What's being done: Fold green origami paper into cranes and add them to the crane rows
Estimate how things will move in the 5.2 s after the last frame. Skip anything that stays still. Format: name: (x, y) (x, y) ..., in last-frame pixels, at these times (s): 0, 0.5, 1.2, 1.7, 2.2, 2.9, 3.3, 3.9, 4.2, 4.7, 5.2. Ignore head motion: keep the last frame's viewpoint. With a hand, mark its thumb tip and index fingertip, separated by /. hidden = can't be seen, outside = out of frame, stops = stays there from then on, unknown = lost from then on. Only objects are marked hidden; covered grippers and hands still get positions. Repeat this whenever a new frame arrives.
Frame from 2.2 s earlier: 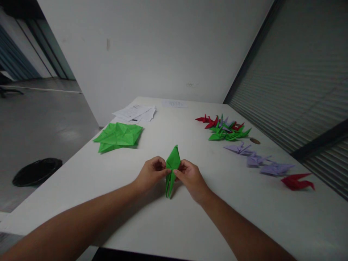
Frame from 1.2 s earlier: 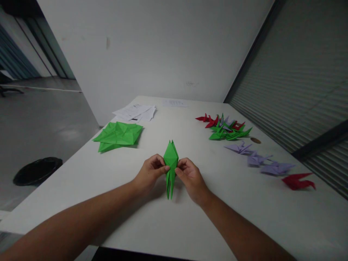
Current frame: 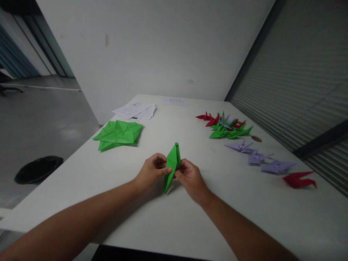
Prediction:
partly folded green paper crane: (172, 167) (172, 167) (174, 168) (172, 167) (172, 171) (167, 177) (169, 176) (172, 172) stops
left hand: (174, 170)/(166, 163) (173, 168)/(161, 164) (176, 172)/(170, 170) (173, 168)/(168, 166) (173, 166)/(167, 166) (166, 158)/(162, 163) (169, 160)/(161, 155) (173, 167)/(162, 163) (173, 173)/(172, 167) (173, 178)/(171, 167) (169, 170)/(170, 164)
right hand: (172, 170)/(176, 170) (173, 169)/(177, 170) (172, 168)/(178, 169) (172, 167)/(178, 166) (170, 171)/(174, 173) (166, 179)/(170, 180) (168, 176)/(172, 177) (174, 168)/(178, 166) (178, 166)/(180, 166) (178, 167)/(177, 167) (176, 176)/(173, 167)

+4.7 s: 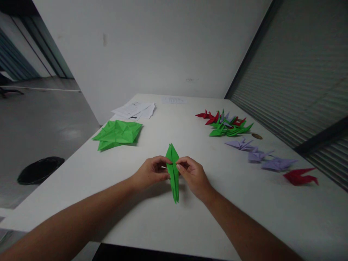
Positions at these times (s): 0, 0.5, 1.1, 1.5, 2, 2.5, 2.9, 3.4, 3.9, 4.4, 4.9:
partly folded green paper crane: (173, 170) (171, 169) (172, 170) (170, 170) (171, 169) (175, 165) (174, 167) (173, 173) (174, 161) (171, 169) (173, 172)
left hand: (171, 176)/(170, 165) (168, 168)/(169, 162) (170, 173)/(169, 164) (170, 172)/(168, 165) (170, 171)/(164, 160) (171, 174)/(173, 160) (164, 171)/(171, 163) (164, 172)/(165, 160) (164, 160)/(159, 150) (172, 169)/(171, 164) (173, 171)/(168, 166)
right hand: (177, 165)/(176, 165) (175, 174)/(172, 165) (176, 185)/(173, 166) (174, 172)/(176, 169) (174, 170)/(177, 163) (174, 169)/(176, 162) (182, 164)/(184, 154) (179, 171)/(178, 171) (179, 162)/(183, 163) (174, 169)/(178, 165) (174, 168)/(177, 164)

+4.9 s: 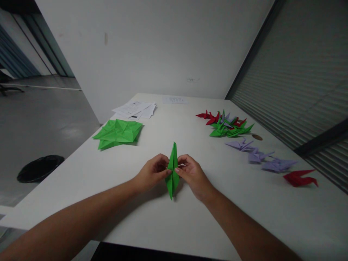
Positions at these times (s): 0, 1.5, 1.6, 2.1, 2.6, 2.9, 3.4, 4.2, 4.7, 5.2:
left hand: (173, 171)/(169, 166) (170, 173)/(171, 171) (169, 174)/(171, 174) (170, 172)/(169, 169) (174, 177)/(176, 166) (174, 171)/(174, 165) (172, 169)/(168, 163) (171, 176)/(172, 167) (171, 173)/(170, 169) (170, 169)/(171, 170)
right hand: (174, 169)/(177, 164) (176, 173)/(176, 171) (176, 174)/(175, 173) (175, 176)/(176, 172) (176, 172)/(178, 162) (173, 170)/(175, 165) (174, 169)/(178, 164) (177, 166)/(176, 165) (175, 179)/(172, 169) (175, 171)/(173, 171)

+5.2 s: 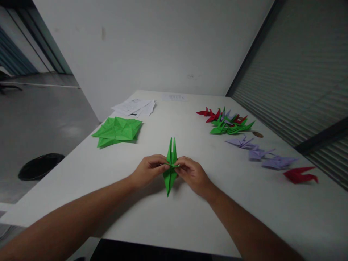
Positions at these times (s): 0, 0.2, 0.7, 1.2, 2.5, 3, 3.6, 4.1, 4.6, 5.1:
right hand: (175, 168)/(173, 169) (175, 167)/(173, 168) (174, 172)/(174, 166) (176, 168)/(176, 166) (175, 173)/(176, 168) (175, 169)/(180, 165) (177, 165)/(187, 159) (178, 164)/(183, 165) (176, 168)/(179, 164) (177, 168)/(183, 163)

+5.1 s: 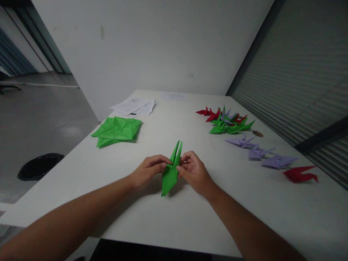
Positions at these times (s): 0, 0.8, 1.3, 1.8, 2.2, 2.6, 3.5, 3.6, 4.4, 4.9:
left hand: (167, 165)/(170, 165) (171, 170)/(167, 161) (172, 169)/(168, 166) (171, 169)/(168, 168) (171, 168)/(169, 168) (171, 168)/(167, 167) (174, 168)/(165, 165) (175, 169)/(168, 167) (173, 170)/(168, 167) (172, 166)/(168, 165)
right hand: (176, 167)/(182, 162) (174, 168)/(181, 162) (172, 169)/(177, 162) (172, 173)/(174, 165) (172, 172)/(172, 165) (171, 173)/(173, 166) (172, 166)/(178, 165) (172, 167)/(179, 165) (173, 164)/(178, 165) (174, 166)/(178, 162)

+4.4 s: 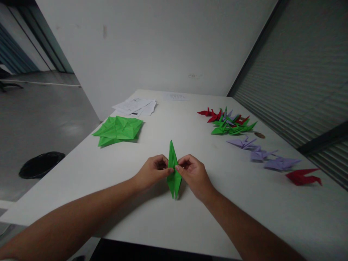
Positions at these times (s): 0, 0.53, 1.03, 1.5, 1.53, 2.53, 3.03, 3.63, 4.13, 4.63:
partly folded green paper crane: (173, 171) (174, 169) (173, 169) (172, 171) (172, 171) (179, 163) (180, 161) (175, 165) (174, 167) (173, 167)
left hand: (175, 171)/(169, 169) (173, 168)/(170, 167) (174, 169)/(170, 164) (173, 167)/(168, 159) (174, 168)/(168, 158) (176, 179)/(167, 165) (176, 176)/(169, 175) (175, 168)/(168, 169) (173, 166)/(168, 164) (173, 166)/(169, 164)
right hand: (175, 166)/(180, 166) (176, 168)/(180, 164) (175, 168)/(179, 162) (174, 170)/(177, 162) (174, 170)/(177, 162) (181, 162)/(187, 156) (183, 160)/(190, 155) (177, 164)/(184, 159) (175, 165)/(182, 160) (175, 166)/(180, 161)

